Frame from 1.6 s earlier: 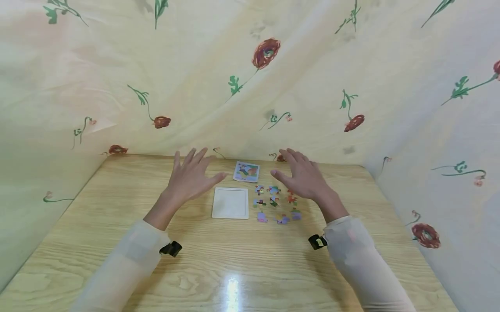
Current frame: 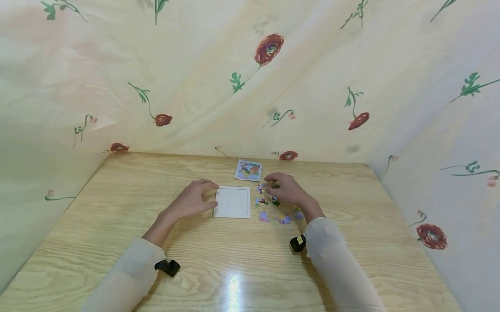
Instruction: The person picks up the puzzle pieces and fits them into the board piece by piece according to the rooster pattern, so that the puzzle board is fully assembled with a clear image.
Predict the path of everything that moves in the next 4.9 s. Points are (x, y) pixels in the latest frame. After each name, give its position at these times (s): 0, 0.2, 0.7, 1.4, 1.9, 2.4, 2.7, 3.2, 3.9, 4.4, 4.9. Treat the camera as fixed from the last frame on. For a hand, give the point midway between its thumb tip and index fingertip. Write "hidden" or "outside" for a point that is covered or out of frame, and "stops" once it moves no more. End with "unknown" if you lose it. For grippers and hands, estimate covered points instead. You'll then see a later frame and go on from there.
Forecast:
puzzle piece with rooster head: (261, 189) (261, 189) (261, 189) (259, 188) (253, 188) (241, 192) (232, 192) (223, 192) stops
right hand: (273, 184) (273, 186) (272, 189) (270, 189) (264, 189) (252, 191) (244, 192) (236, 192) stops

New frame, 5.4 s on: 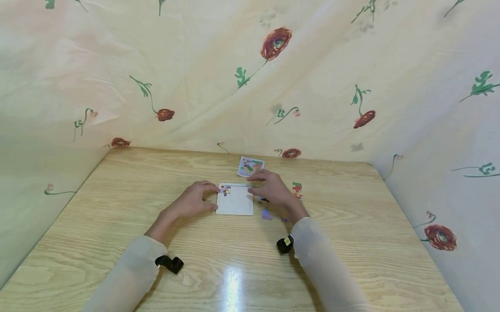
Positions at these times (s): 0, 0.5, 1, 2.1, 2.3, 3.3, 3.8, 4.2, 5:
blue sky puzzle piece: (279, 187) (279, 187) (278, 187) (278, 187) (278, 187) (258, 183) (241, 187) (237, 188) (235, 189)
right hand: (256, 185) (286, 183) (290, 184) (289, 187) (289, 187) (268, 184) (252, 188) (248, 189) (245, 191)

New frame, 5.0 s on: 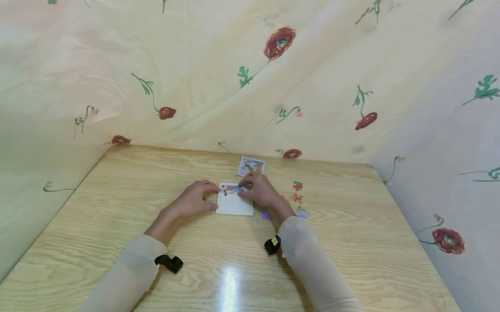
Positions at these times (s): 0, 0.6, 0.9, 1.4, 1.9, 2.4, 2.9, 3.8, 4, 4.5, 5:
green and orange corner puzzle piece: (298, 185) (298, 185) (298, 185) (298, 185) (298, 185) (297, 185) (298, 185) (298, 186) (297, 187) (288, 185) (273, 183)
right hand: (246, 190) (245, 190) (245, 190) (254, 186) (293, 181) (307, 183) (309, 185) (308, 186) (308, 187) (299, 185) (283, 184)

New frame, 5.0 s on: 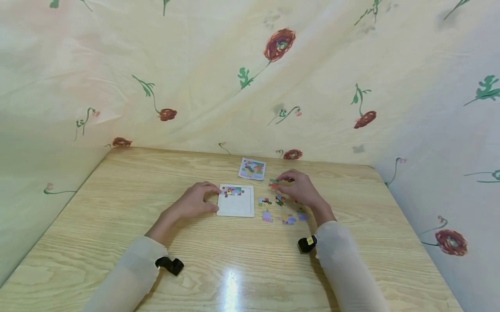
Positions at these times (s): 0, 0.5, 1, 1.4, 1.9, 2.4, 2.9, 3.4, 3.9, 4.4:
green and orange corner puzzle piece: (274, 184) (257, 184) (248, 187) (246, 188) stops
right hand: (284, 184) (267, 184) (258, 187) (257, 189) (256, 189) (256, 190) (266, 190) (274, 197) (275, 201) (274, 202)

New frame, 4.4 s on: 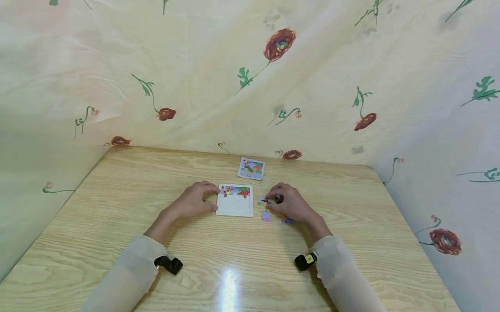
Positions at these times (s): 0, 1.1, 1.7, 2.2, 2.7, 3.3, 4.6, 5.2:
puzzle piece with dark rooster breast: (263, 200) (248, 198) (234, 199) (226, 198) stops
right hand: (273, 204) (260, 200) (244, 200) (237, 200) (237, 200) (236, 199) (233, 200) (232, 200)

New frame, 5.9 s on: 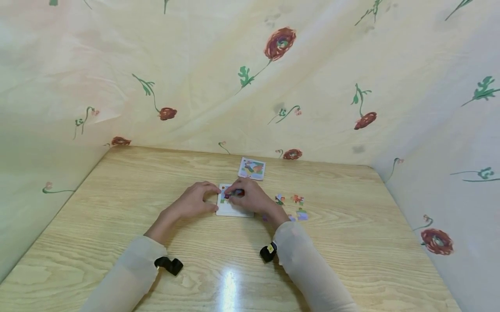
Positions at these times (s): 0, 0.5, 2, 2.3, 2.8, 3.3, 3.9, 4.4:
puzzle piece with green rooster wing: (280, 200) hidden (280, 198) (280, 198) (279, 197) (270, 194) (247, 195) (238, 196)
right hand: (236, 197) (258, 189) (293, 200) (292, 200) (291, 199) (282, 197) (260, 196) (250, 198)

